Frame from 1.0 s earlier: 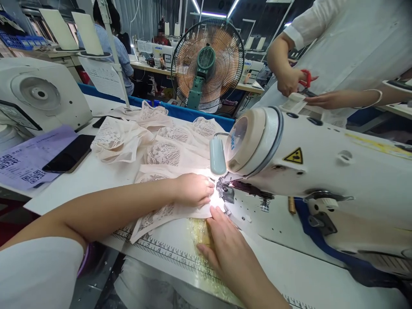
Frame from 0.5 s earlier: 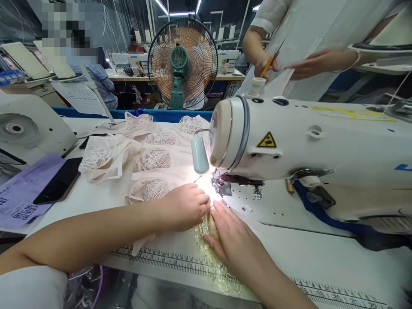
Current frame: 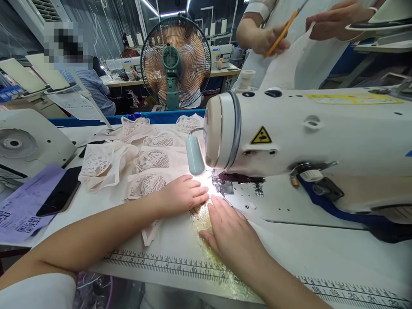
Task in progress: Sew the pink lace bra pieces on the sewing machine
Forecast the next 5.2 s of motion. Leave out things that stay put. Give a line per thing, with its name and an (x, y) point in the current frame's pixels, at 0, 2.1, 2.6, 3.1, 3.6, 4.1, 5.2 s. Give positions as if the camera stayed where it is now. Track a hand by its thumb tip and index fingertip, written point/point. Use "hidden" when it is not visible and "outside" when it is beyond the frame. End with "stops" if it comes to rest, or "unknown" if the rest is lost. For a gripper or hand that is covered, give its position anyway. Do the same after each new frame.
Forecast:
pink lace bra piece: (161, 176) (154, 148) stops
pink lace bra piece: hidden outside (153, 202) (155, 203) (155, 199) (154, 194) (156, 187)
left hand: (202, 199)/(208, 197) outside/(173, 287) (138, 182)/(149, 172) (212, 220)/(209, 209) (212, 212)/(214, 197) (208, 203)/(209, 202) (199, 209)/(206, 204)
right hand: (204, 226)/(208, 204) outside/(246, 298) (210, 205)/(206, 212) (215, 238)/(208, 224) (217, 253)/(214, 232) (210, 237)/(209, 218) (208, 232)/(205, 216)

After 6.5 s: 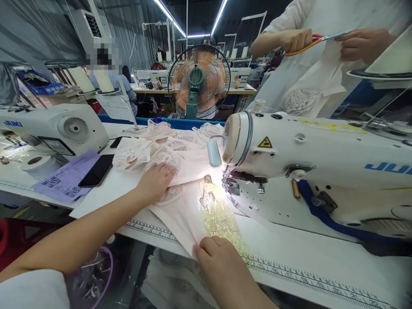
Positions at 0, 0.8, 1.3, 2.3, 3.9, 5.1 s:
pink lace bra piece: (177, 187) (177, 190) (181, 189) (178, 184) (182, 171) (175, 166)
left hand: (168, 182)/(177, 175) (195, 179)/(197, 177) (216, 176)/(215, 177) (219, 198)/(215, 193) (211, 194)/(220, 196) (176, 202)/(178, 184)
right hand: (204, 254)/(197, 257) (221, 205)/(222, 212) (210, 206)/(205, 194) (220, 224)/(220, 211) (219, 210)/(217, 197) (246, 293)/(245, 292)

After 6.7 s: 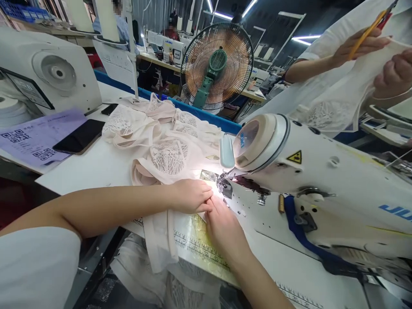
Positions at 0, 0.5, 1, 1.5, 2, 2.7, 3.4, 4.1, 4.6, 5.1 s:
pink lace bra piece: (169, 173) (171, 172) (171, 170) (172, 169) (172, 166) (174, 164) (174, 162) (180, 191) (178, 171) (175, 168)
left hand: (211, 210)/(206, 201) (216, 204)/(206, 191) (217, 203)/(210, 191) (215, 199)/(211, 187) (202, 201)/(206, 203) (201, 190)/(206, 196) (202, 177)/(203, 181) (166, 166)/(161, 171) (213, 173)/(209, 175) (211, 188)/(209, 188)
right hand: (209, 211)/(201, 202) (212, 233)/(208, 219) (209, 233)/(210, 217) (207, 227)/(208, 213) (204, 220)/(205, 203) (204, 222)/(204, 207) (168, 257)/(173, 231) (232, 233)/(231, 245) (204, 209)/(201, 211) (198, 208)/(193, 203)

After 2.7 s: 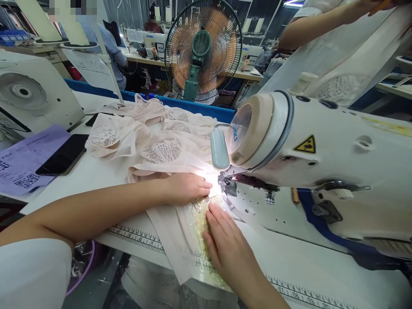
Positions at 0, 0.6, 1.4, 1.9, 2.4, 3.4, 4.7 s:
pink lace bra piece: (166, 170) (167, 167) (171, 205) (171, 178) (167, 174) (170, 174) (170, 172)
left hand: (200, 194)/(207, 198) (200, 178)/(202, 182) (151, 178)/(149, 182) (210, 173)/(206, 175) (210, 190)/(209, 190) (213, 201)/(208, 193) (213, 201)/(208, 191)
right hand: (206, 231)/(205, 213) (170, 278)/(170, 249) (238, 245)/(238, 260) (205, 214)/(203, 217) (198, 215)/(192, 210) (206, 233)/(200, 210) (207, 231)/(202, 211)

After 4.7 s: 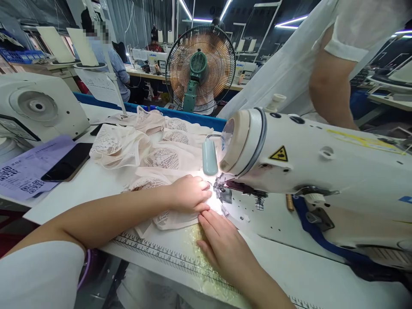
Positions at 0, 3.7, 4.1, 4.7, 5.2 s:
pink lace bra piece: (167, 179) (182, 140) stops
pink lace bra piece: hidden (154, 298) (148, 189) (158, 190) (156, 189)
left hand: (209, 208)/(204, 198) (83, 282)/(93, 269) (118, 186)/(124, 174) (210, 225)/(205, 208) (210, 225)/(202, 209)
right hand: (202, 237)/(197, 217) (214, 288)/(207, 271) (210, 207)/(206, 211) (221, 253)/(210, 235) (213, 256)/(206, 240)

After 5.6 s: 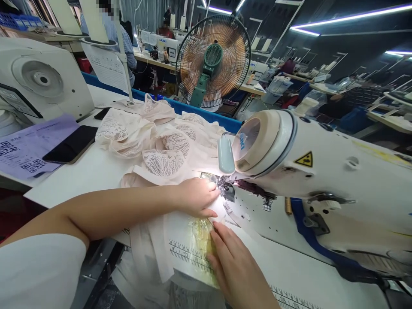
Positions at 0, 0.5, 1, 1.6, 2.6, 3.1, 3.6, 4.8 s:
pink lace bra piece: (162, 180) (163, 177) (166, 177) (167, 173) (171, 167) (167, 171) (164, 207) (172, 176)
left hand: (215, 217)/(211, 199) (217, 209)/(212, 194) (207, 210)/(205, 211) (206, 202)/(209, 200) (204, 188)/(205, 189) (171, 176)/(179, 173) (155, 175)/(155, 178) (205, 211)/(207, 205)
right hand: (211, 252)/(208, 233) (211, 250)/(208, 231) (211, 233)/(208, 215) (211, 234)/(209, 216) (212, 234)/(208, 218) (166, 257)/(162, 246) (251, 237)/(241, 228) (190, 238)/(186, 213)

